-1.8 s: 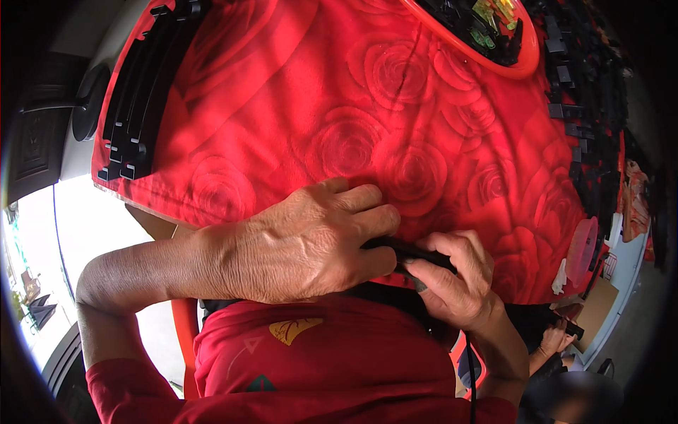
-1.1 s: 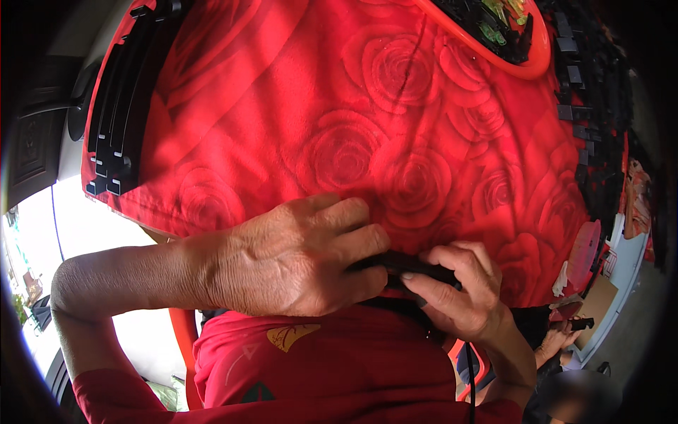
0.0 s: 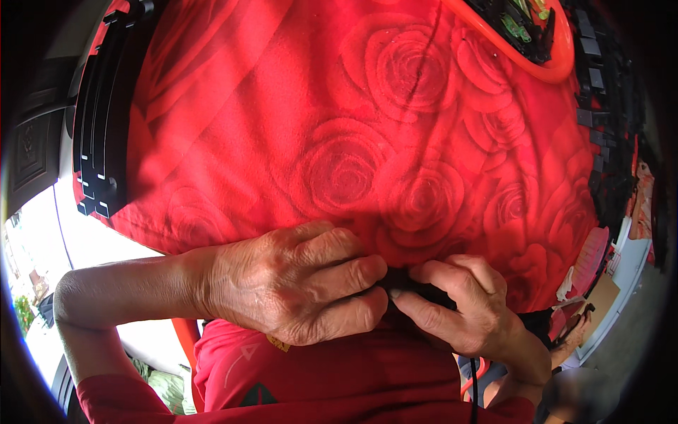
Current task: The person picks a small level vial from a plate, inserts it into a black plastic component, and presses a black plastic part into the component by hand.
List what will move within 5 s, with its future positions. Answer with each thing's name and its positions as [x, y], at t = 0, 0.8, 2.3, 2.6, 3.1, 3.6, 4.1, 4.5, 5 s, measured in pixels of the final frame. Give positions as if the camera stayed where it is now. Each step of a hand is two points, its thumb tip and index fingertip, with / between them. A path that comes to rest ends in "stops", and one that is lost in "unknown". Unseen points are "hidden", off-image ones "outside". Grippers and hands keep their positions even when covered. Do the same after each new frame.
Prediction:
long black plastic level housing: [392, 281] [388, 277] [384, 290] [379, 307] [390, 279] [400, 261] [367, 257] [360, 258] [377, 264]
left hand: [354, 295]/[357, 291] [343, 296]/[346, 287] [333, 305]/[367, 302] [328, 326]/[365, 325] [344, 303]/[388, 293] [357, 287]/[395, 275] [324, 276]/[373, 269] [315, 271]/[355, 274] [327, 283]/[370, 283]
right hand: [415, 298]/[401, 292] [399, 293]/[389, 283] [440, 299]/[446, 282] [438, 313]/[438, 305] [440, 283]/[434, 272] [435, 263]/[441, 253] [406, 289]/[413, 276] [401, 291]/[418, 284] [420, 286]/[431, 279]

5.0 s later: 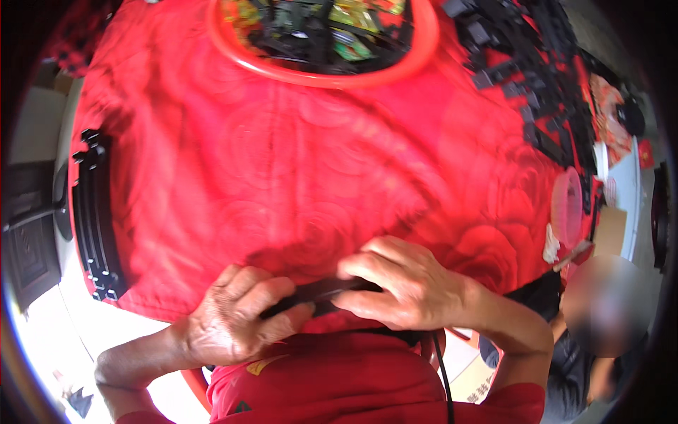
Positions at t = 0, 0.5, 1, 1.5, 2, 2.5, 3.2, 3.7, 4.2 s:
long black plastic level housing: [307, 295] [315, 289] [315, 287] [326, 299] [324, 288] [313, 287] [306, 299] [279, 263] [287, 248]
small black plastic strip: hidden hidden hidden hidden [403, 31] [418, 190] [490, 201] [380, 224] [388, 199]
left hand: [281, 320]/[305, 311] [285, 326]/[306, 304] [291, 309]/[316, 295] [299, 322]/[323, 308] [292, 301]/[307, 274] [283, 298]/[288, 266] [267, 295]/[276, 331] [250, 281]/[231, 247] [254, 276]/[235, 214]
right hand: [351, 304]/[355, 296] [360, 292]/[346, 288] [375, 286]/[353, 290] [400, 61]/[386, 42] [412, 35]/[408, 27] [436, 199]/[435, 188] [499, 225]/[495, 202] [397, 227]/[395, 212] [404, 202]/[401, 186]

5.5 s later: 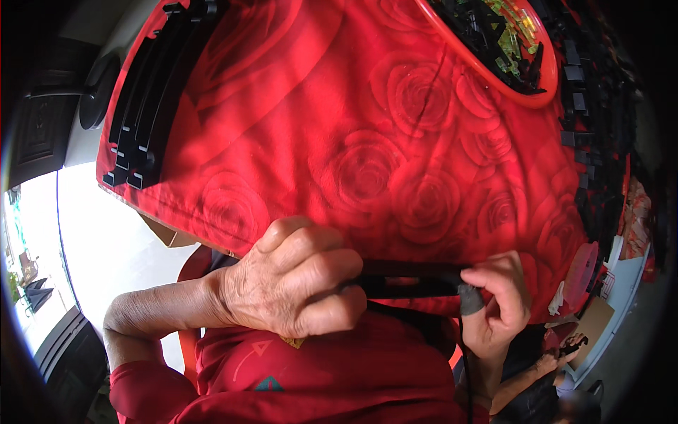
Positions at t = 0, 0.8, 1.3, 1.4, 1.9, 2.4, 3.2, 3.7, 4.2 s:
long black plastic level housing: [381, 280] [381, 266] [384, 276] [387, 279] [400, 288] [395, 285] [415, 285] [413, 286] [415, 296]
small black plastic strip: [450, 280] [431, 274] [421, 281] [423, 285] [412, 308] [409, 306] [436, 297] [439, 298] [438, 308]
left hand: [339, 295]/[351, 293] [341, 286]/[359, 266] [365, 278]/[373, 253] [365, 278]/[373, 256] [370, 303]/[393, 268] [378, 297]/[394, 267] [394, 306]/[419, 269] [392, 308]/[419, 270] [396, 313]/[412, 284]
right hand: [463, 284]/[466, 272] [446, 277]/[453, 269] [437, 280]/[443, 281] [438, 283]/[444, 283] [441, 326]/[434, 320] [451, 325]/[435, 309] [475, 300]/[511, 274] [477, 303]/[523, 269] [475, 312]/[520, 291]

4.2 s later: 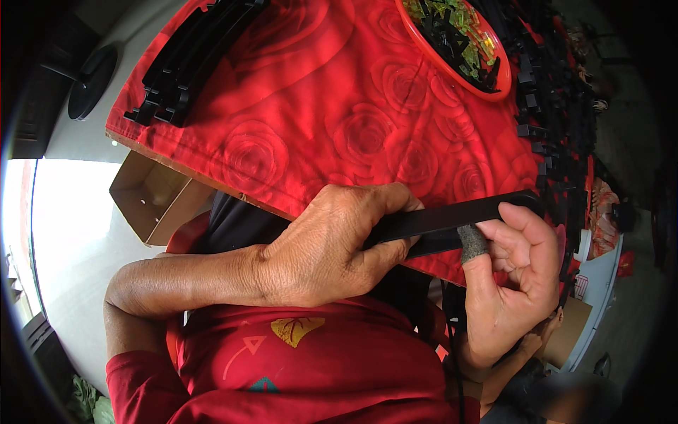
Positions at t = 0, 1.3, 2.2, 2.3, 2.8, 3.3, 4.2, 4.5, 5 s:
long black plastic level housing: [418, 227] [410, 241] [408, 237] [407, 236] [408, 227] [407, 215] [408, 201] stops
left hand: [405, 243]/[413, 220] [391, 263]/[406, 230] [382, 253]/[395, 226] [382, 252]/[395, 224] [388, 241]/[404, 218] [388, 228]/[402, 203] [381, 218]/[404, 203] [386, 209]/[403, 194] [377, 223]/[397, 206]
right hand: [471, 241]/[504, 204] [450, 251]/[433, 219] [436, 248]/[430, 224] [436, 247]/[429, 221] [451, 242]/[429, 213] [438, 225]/[428, 203] [442, 223]/[438, 194] [433, 232]/[426, 207] [432, 221]/[427, 206]

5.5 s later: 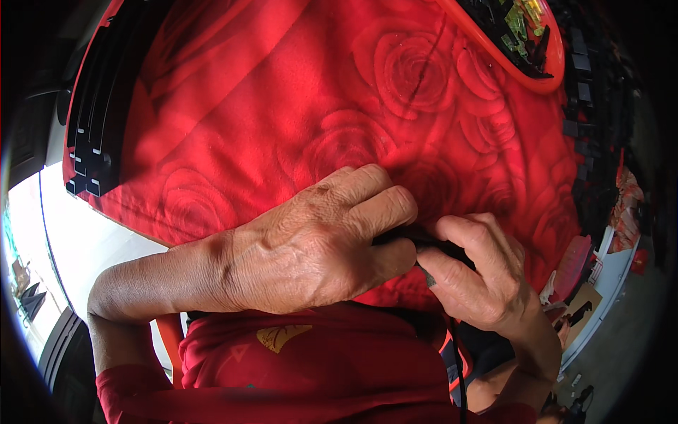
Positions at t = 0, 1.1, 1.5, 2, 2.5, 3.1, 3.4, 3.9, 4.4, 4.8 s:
long black plastic level housing: [403, 234] [411, 257] [421, 261] stops
left hand: [369, 267]/[385, 250] [366, 281]/[404, 273] [361, 288]/[404, 273] [367, 287]/[401, 276] [376, 290]/[420, 274] [371, 286]/[425, 276] [365, 283]/[424, 274] [369, 283]/[429, 269] [370, 283]/[433, 267] [372, 285]/[435, 269]
right hand: [433, 259]/[428, 247] [457, 280]/[461, 264] [455, 291]/[462, 274] [460, 273]/[465, 256] [461, 272]/[461, 258] [467, 279]/[454, 260] [462, 274]/[458, 255] [461, 276]/[453, 253] [476, 256]/[482, 230] [473, 258]/[470, 242]

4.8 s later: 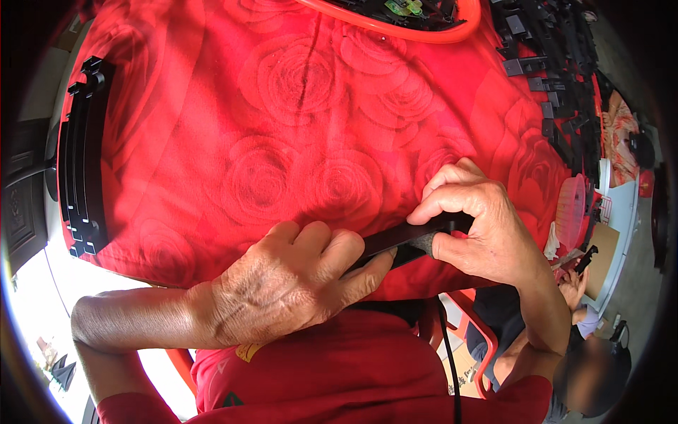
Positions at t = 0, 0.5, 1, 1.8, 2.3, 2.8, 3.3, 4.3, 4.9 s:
long black plastic level housing: [373, 247] [372, 248] [372, 252] [375, 247] [357, 266] [349, 259] [345, 250] [343, 248] [348, 250]
left hand: [332, 284]/[390, 256] [332, 283]/[387, 259] [335, 286]/[385, 267] [344, 277]/[389, 257] [332, 287]/[334, 235] [330, 278]/[320, 255] [310, 269]/[306, 237] [321, 273]/[306, 250] [334, 264]/[314, 242]
right hand: [434, 236]/[423, 220] [433, 239]/[422, 223] [436, 245]/[423, 230] [433, 239]/[426, 229] [440, 258]/[420, 239] [393, 265]/[382, 241] [397, 252]/[388, 225] [400, 263]/[384, 234] [399, 266]/[385, 237]

